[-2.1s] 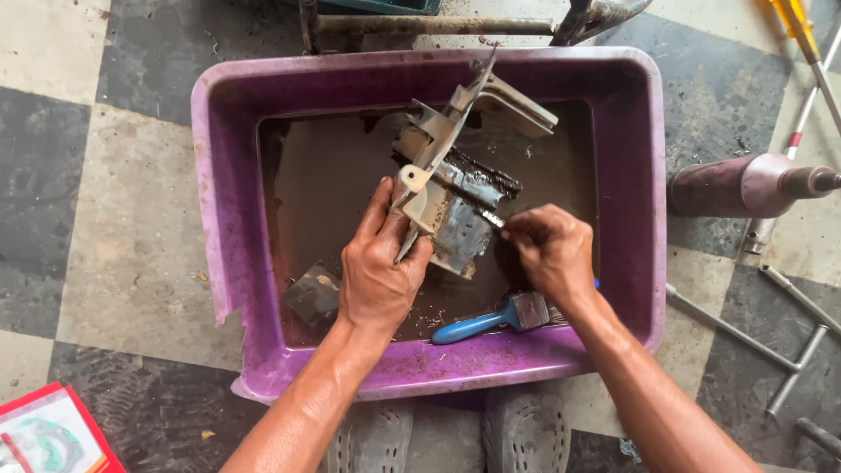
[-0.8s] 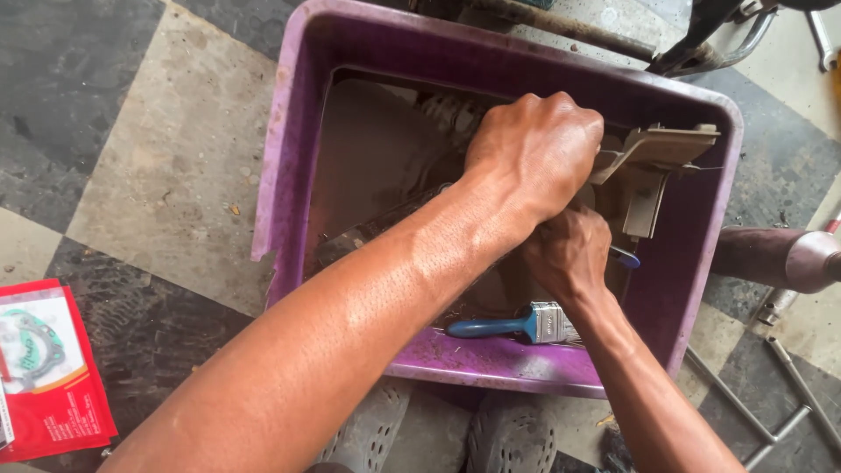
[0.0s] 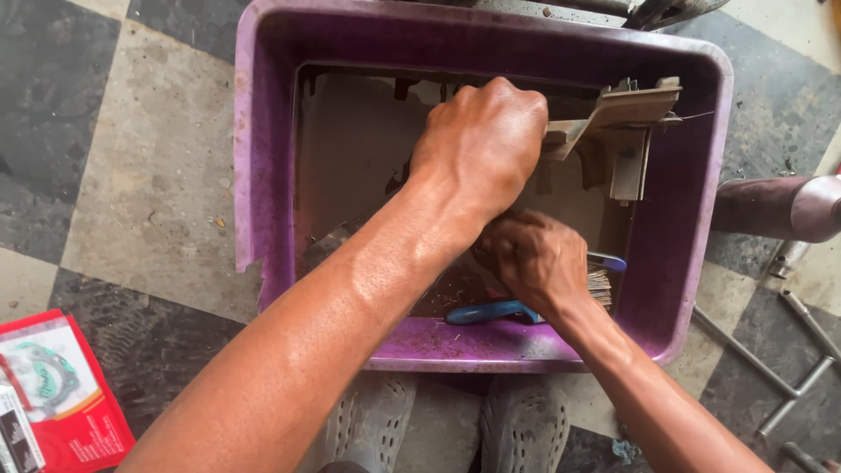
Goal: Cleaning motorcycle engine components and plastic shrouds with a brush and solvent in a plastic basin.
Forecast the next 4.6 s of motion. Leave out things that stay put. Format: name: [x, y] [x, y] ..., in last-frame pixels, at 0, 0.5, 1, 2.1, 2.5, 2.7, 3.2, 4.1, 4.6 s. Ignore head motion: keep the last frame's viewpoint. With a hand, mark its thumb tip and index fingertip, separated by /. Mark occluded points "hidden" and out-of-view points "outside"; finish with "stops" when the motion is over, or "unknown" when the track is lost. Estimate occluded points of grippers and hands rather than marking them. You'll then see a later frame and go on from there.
beige plastic engine shroud: [568, 137] [569, 135] [567, 138] [573, 140] [573, 138] [563, 142] [548, 140] [538, 137] [533, 135]
thin screwdriver with blue end: [589, 259] [598, 275] [585, 268] [575, 313] [588, 251] [618, 282] [578, 236] [572, 231] [589, 230]
left hand: [508, 134]/[512, 153] [519, 131]/[527, 138] [513, 138]/[540, 121] [522, 147]/[525, 147] [523, 141]/[525, 149] [512, 135]/[520, 145] [489, 154]/[530, 119] [504, 169]/[530, 110] [494, 162]/[526, 110]
right hand: [502, 240]/[493, 237] [513, 257]/[497, 248] [493, 249]/[492, 235] [488, 291]/[483, 276] [506, 252]/[497, 233] [551, 264]/[522, 234] [505, 209]/[497, 185] [504, 209]/[495, 181] [521, 215]/[504, 181]

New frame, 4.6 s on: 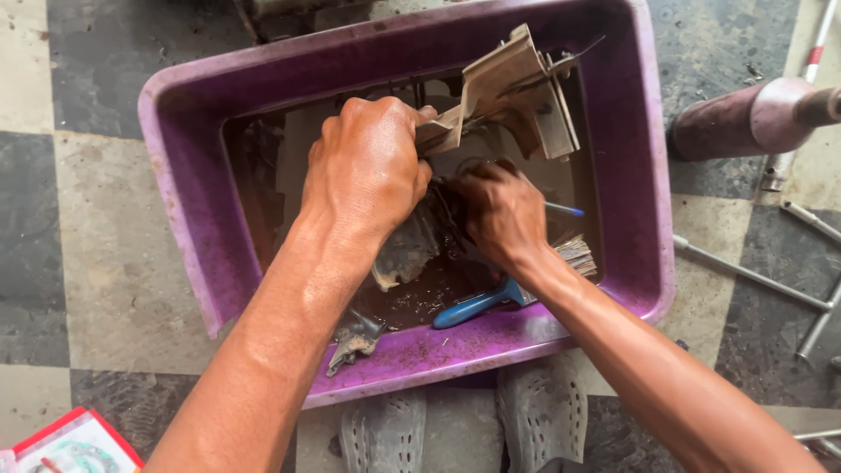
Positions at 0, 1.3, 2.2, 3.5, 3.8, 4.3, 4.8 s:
beige plastic engine shroud: [444, 134] [449, 139] [454, 140] [455, 132] [459, 132] [481, 130] [479, 130]
thin screwdriver with blue end: [547, 205] [548, 215] [557, 211] [567, 221] [572, 233] [555, 219] [568, 217]
left hand: [413, 170]/[430, 112] [407, 162]/[435, 110] [409, 167]/[437, 113] [428, 122]/[430, 125] [432, 120]/[432, 132] [432, 136]/[434, 146] [434, 135]/[436, 144]
right hand: [476, 207]/[451, 178] [478, 214]/[451, 195] [492, 215]/[465, 207] [488, 221]/[466, 215] [505, 247]/[477, 231] [488, 234]/[458, 225] [497, 232]/[469, 223]

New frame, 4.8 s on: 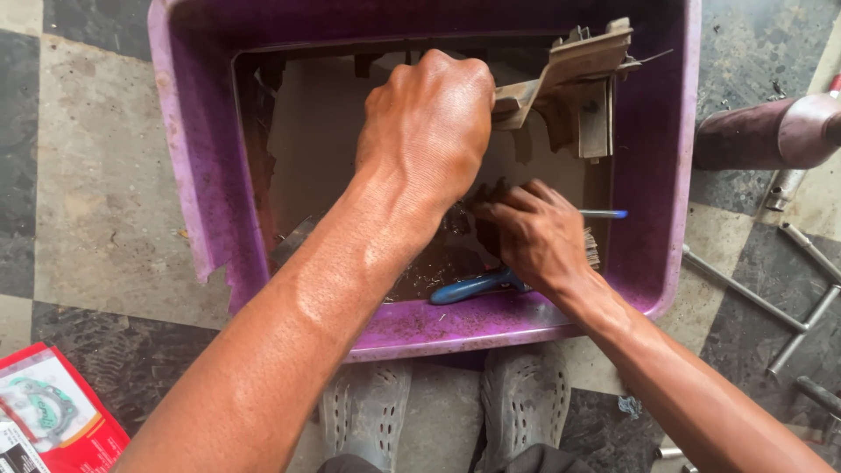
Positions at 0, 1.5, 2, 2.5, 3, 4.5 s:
beige plastic engine shroud: [515, 105] [443, 167] [436, 163] [438, 161] [447, 160] [473, 161]
thin screwdriver with blue end: [583, 214] [564, 242] [534, 197] [532, 190] [607, 226] [527, 212]
left hand: [467, 104]/[467, 115] [426, 144]/[400, 149] [416, 156]/[392, 159] [419, 156]/[396, 150] [436, 149]/[398, 143] [475, 177]/[445, 162]
right hand: [508, 220]/[480, 207] [571, 242]/[555, 227] [526, 188]/[514, 178] [517, 183]/[508, 170] [522, 185]/[501, 188] [508, 201]/[499, 190]

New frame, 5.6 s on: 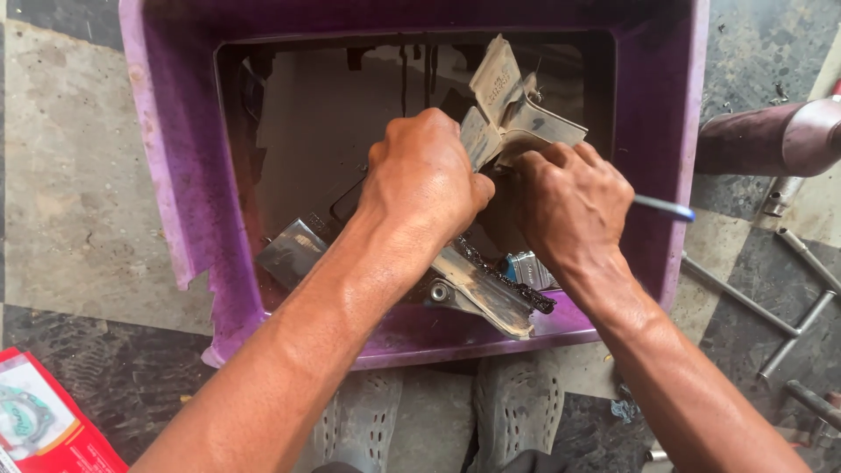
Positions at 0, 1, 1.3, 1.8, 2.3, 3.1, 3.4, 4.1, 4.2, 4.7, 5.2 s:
beige plastic engine shroud: [484, 164] [483, 161] [481, 160] [493, 158] [494, 158] [487, 181] [483, 173] [467, 171] [459, 169] [466, 153] [423, 151]
thin screwdriver with blue end: [636, 200] [512, 214] [542, 238] [599, 283] [609, 305] [792, 234] outside [811, 319] [800, 325] [750, 351] [750, 351]
blue-handled paintbrush: [510, 271] [510, 271] [510, 271] [510, 271] [510, 271] [510, 271] [510, 271] [510, 271] [510, 271] [515, 289] [644, 254]
left hand: [481, 190]/[457, 164] [488, 190]/[460, 170] [490, 190]/[463, 175] [498, 190]/[466, 180] [495, 191]/[466, 176] [490, 198]/[450, 173] [487, 196]/[444, 171] [474, 188]/[433, 158] [459, 190]/[421, 167] [434, 189]/[436, 108] [395, 176]/[383, 183]
right hand: [520, 168]/[518, 159] [512, 203]/[502, 194] [516, 204]/[501, 212] [508, 220]/[493, 216] [488, 242]/[480, 237] [709, 260]/[695, 212] [829, 260]/[790, 232] [781, 254]/[786, 245] [755, 261]/[752, 246] [519, 315]/[510, 255] [619, 253]/[641, 248]

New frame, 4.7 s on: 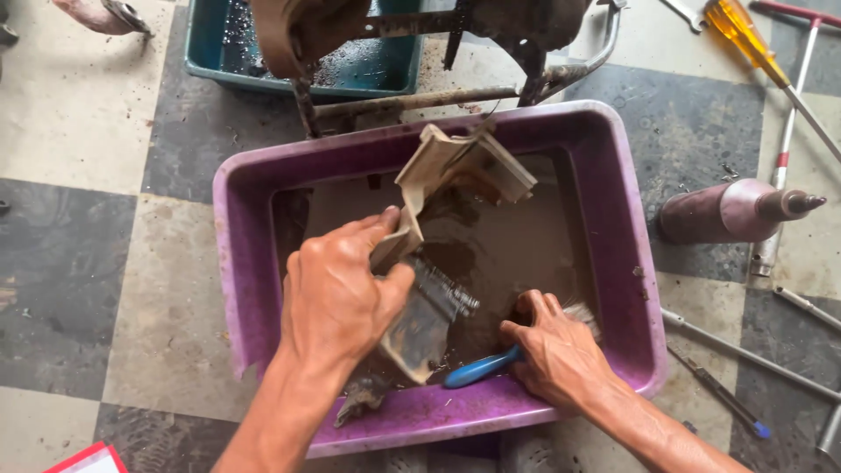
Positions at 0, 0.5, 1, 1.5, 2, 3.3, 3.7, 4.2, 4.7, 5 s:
beige plastic engine shroud: [418, 236] [402, 240] [416, 262] [414, 260] [420, 272] [421, 257] [434, 251] [427, 242] [462, 239] [470, 236]
blue-handled paintbrush: [513, 353] [577, 329] [626, 330] [469, 366] [564, 322] [566, 381] [534, 388] [603, 316] [481, 310] [505, 319]
left hand: [398, 262]/[395, 211] [381, 259]/[376, 266] [399, 273]/[390, 272] [402, 284]/[405, 275] [413, 302]/[418, 292] [414, 283]/[410, 281] [422, 285]/[418, 241] [431, 296]/[413, 276] [445, 297]/[436, 250] [438, 299]/[443, 244]
right hand: [513, 374]/[498, 320] [575, 304]/[588, 297] [612, 303]/[605, 280] [459, 319]/[438, 287] [470, 292]/[463, 268] [486, 336]/[462, 314] [487, 334]/[464, 311] [557, 272]/[562, 238] [482, 279]/[474, 247] [534, 304]/[510, 269]

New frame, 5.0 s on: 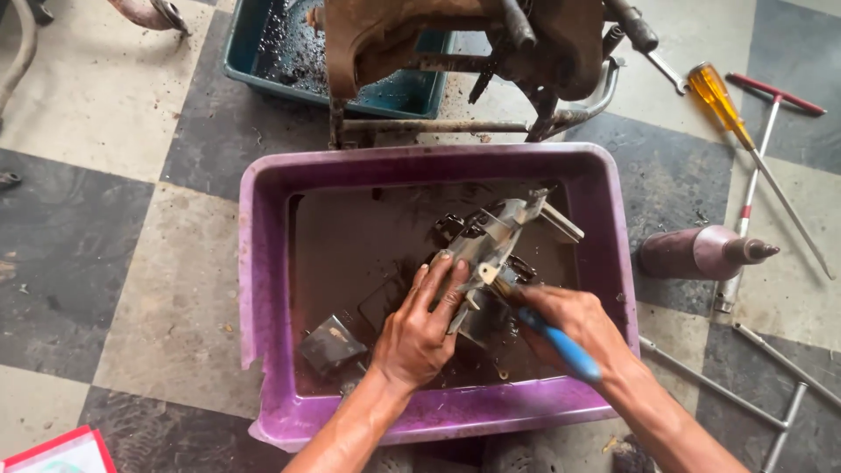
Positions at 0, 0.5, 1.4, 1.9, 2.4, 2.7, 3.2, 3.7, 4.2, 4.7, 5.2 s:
beige plastic engine shroud: [486, 256] [500, 261] [497, 257] [512, 258] [510, 261] [507, 262] [501, 266] [483, 271] [483, 256] [493, 245] [500, 239]
blue-handled paintbrush: [534, 319] [538, 316] [556, 301] [539, 303] [551, 321] [540, 303] [548, 317] [567, 338] [533, 325] [533, 333] [559, 298]
left hand: [449, 314]/[465, 261] [451, 316]/[476, 260] [460, 307]/[466, 248] [450, 286]/[484, 233] [453, 277]/[484, 235] [443, 279]/[477, 238] [433, 292]/[473, 246] [431, 318]/[446, 254] [435, 314]/[447, 248] [458, 277]/[449, 243] [453, 285]/[450, 232]
right hand: [533, 327]/[513, 293] [521, 301]/[508, 264] [536, 298]/[539, 274] [534, 307]/[530, 291] [543, 310]/[542, 289] [532, 301]/[537, 290] [536, 318]/[535, 298] [549, 327]/[552, 304] [503, 327]/[502, 302] [506, 332]/[505, 310] [524, 287]/[528, 269]

